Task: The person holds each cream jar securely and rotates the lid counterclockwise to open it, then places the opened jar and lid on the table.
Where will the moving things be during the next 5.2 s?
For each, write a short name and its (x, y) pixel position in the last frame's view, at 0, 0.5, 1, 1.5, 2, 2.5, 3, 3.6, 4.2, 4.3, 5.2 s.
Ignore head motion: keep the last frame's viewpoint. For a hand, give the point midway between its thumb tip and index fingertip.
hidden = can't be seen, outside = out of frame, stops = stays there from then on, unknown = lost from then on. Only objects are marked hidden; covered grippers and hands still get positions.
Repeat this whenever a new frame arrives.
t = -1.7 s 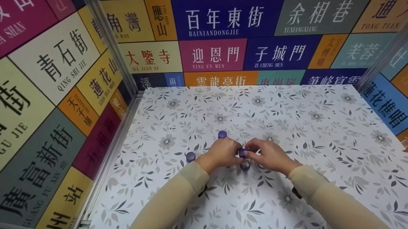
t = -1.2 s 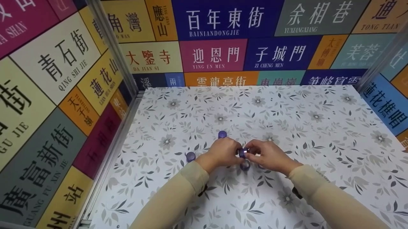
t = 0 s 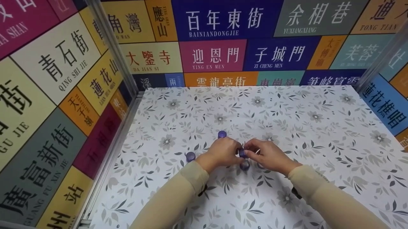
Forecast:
purple jar lid with white lining: (245, 153) (244, 153) (245, 152) (245, 151) (246, 152) (245, 151) (245, 152) (247, 151) (254, 146) stops
right hand: (248, 148) (247, 149) (247, 147) (247, 148) (248, 146) (248, 148) (247, 149) (250, 149) (256, 145) stops

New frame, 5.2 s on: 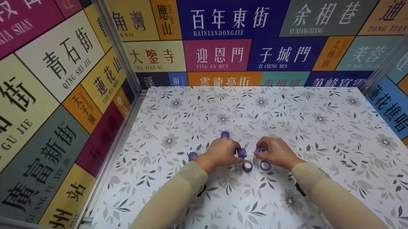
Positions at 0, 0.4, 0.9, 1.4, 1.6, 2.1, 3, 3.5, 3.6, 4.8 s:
small purple cream jar: (242, 153) (241, 152) (241, 152) (241, 152) (240, 152) (242, 151) (247, 147) (250, 149) stops
left hand: (244, 154) (245, 153) (244, 152) (244, 153) (243, 153) (246, 151) (251, 147) (254, 147) stops

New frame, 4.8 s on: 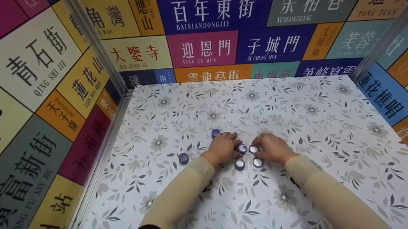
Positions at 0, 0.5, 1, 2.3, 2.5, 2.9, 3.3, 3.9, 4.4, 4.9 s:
left hand: (246, 146) (245, 146) (244, 146) (216, 132) (216, 133) stops

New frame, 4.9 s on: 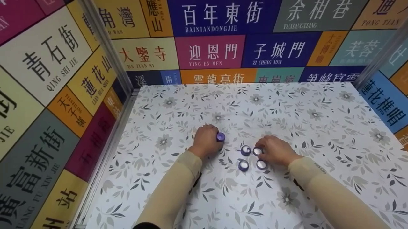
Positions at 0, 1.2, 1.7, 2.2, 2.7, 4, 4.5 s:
small purple cream jar with lid: (221, 137) (222, 139) (223, 140) (225, 141) (227, 141) stops
left hand: (223, 136) (224, 138) (226, 139) (228, 140) (230, 140) (233, 142) (232, 143)
right hand: (262, 148) (241, 137) (233, 138) (234, 138) (233, 137) (236, 138) (235, 140)

